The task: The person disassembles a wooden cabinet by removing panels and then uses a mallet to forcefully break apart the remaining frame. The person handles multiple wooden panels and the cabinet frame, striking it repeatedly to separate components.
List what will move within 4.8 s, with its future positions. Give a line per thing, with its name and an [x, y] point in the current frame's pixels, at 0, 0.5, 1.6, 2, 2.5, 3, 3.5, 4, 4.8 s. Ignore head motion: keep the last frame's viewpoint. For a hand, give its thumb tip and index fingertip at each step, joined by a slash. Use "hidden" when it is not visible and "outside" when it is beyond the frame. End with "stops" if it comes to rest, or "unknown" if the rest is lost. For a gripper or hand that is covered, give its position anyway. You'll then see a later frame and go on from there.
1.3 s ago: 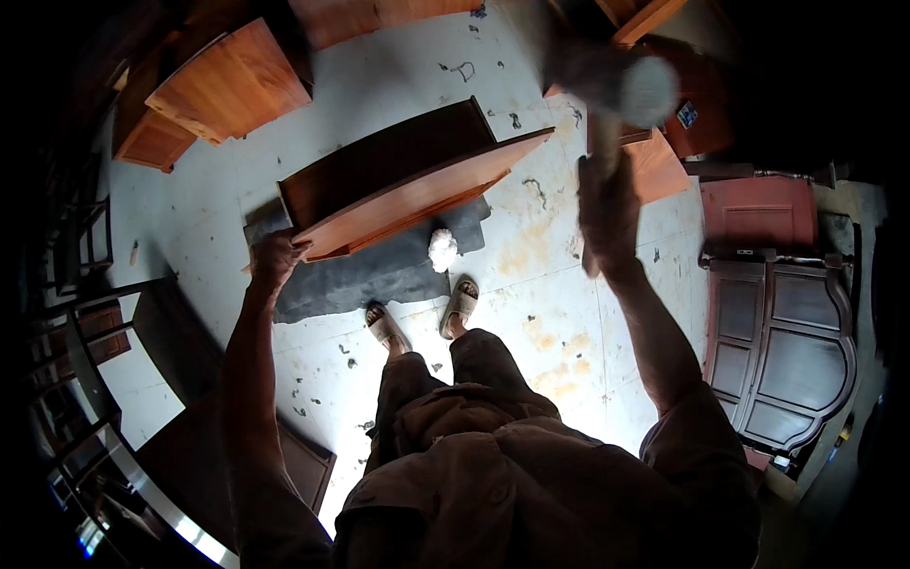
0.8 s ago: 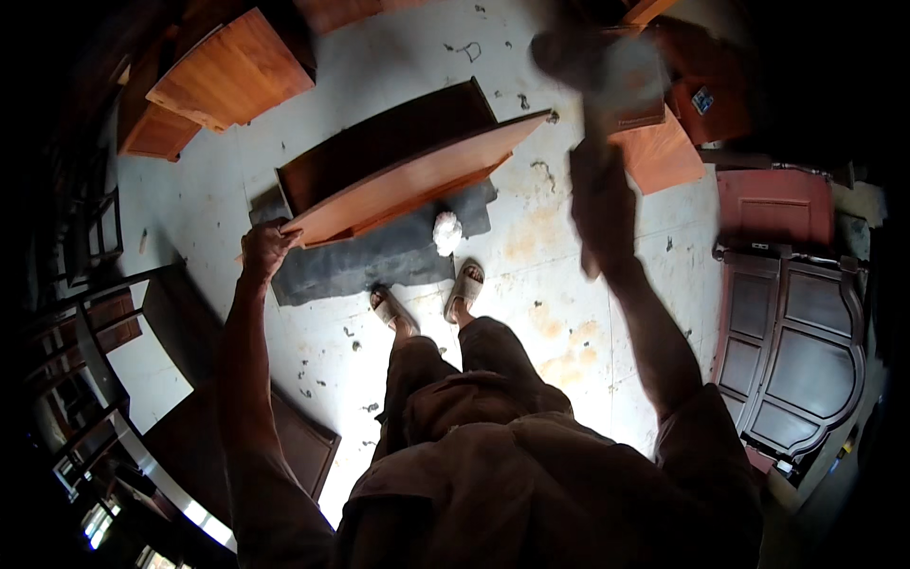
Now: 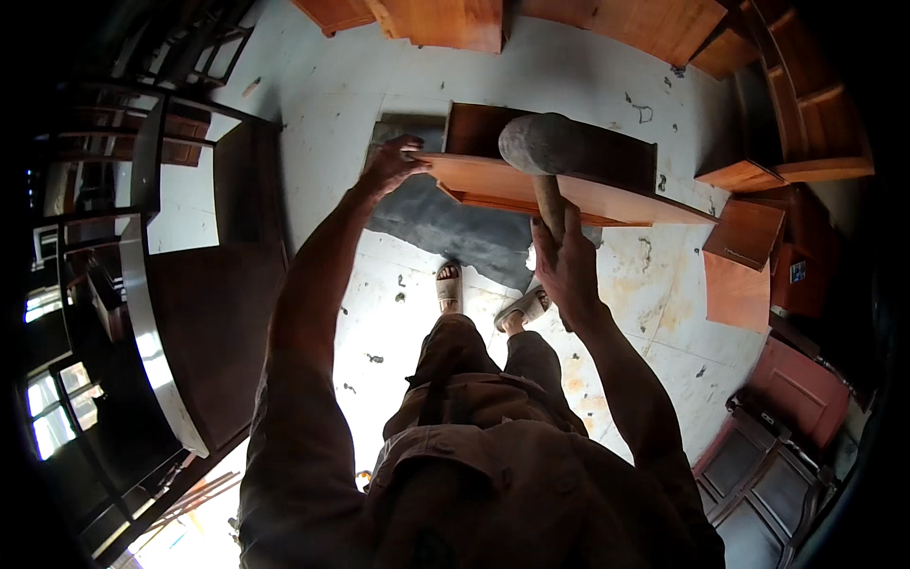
rubber mallet with wooden handle: [546, 178] [572, 129] [575, 202] [752, 198] [716, 244] [649, 166] [509, 161] [511, 179] [839, 312]
wooden cabinet frame: [547, 178] [539, 166] [527, 161] [556, 160] [565, 168] [544, 166] [523, 163] [517, 161] [556, 168]
left hand: [434, 164]/[429, 145] [453, 175]/[448, 171] [447, 168]/[444, 154] [503, 176]/[498, 163] [490, 179]/[478, 167] [436, 160]/[424, 134] [456, 172]/[458, 171] [453, 176]/[452, 164] [470, 174]/[458, 164]
right hand: [540, 228]/[559, 205] [513, 198]/[546, 174] [556, 241]/[568, 249] [696, 223]/[706, 236] [688, 273]/[695, 285] [604, 220]/[618, 204] [492, 210]/[515, 206] [486, 223]/[508, 225] [778, 273]/[780, 278]

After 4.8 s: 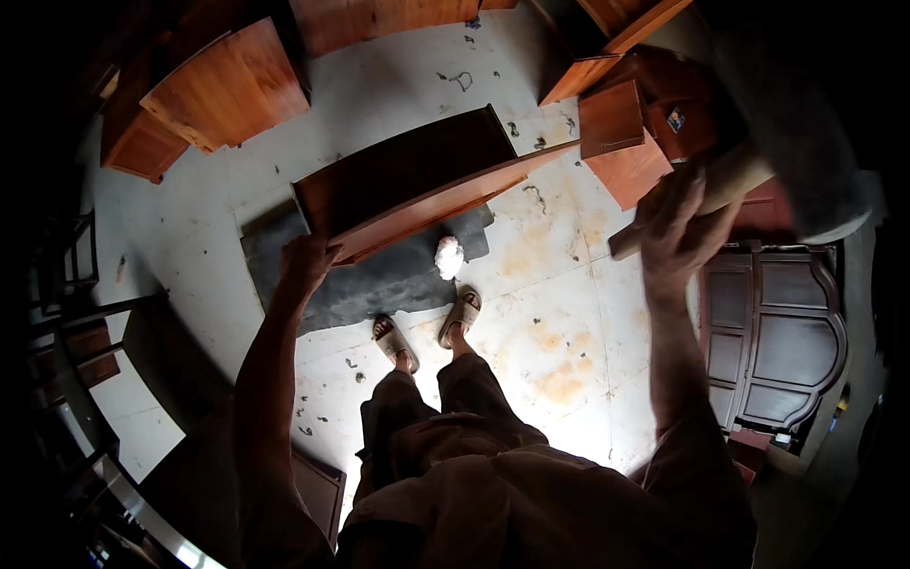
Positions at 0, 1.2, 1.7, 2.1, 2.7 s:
rubber mallet with wooden handle: [754, 159] [411, 181] [457, 222] [607, 124] [675, 180]
wooden cabinet frame: [415, 188] [379, 202] [380, 202] [395, 198] [417, 185]
left hand: [345, 244]/[329, 242] [337, 250]/[333, 243] [334, 250]/[329, 240] [360, 239]/[351, 230] [349, 243]/[336, 237]
right hand: [674, 166]/[679, 166] [398, 256]/[416, 245] [439, 272]/[455, 253] [544, 199]/[555, 189] [585, 204]/[590, 205]

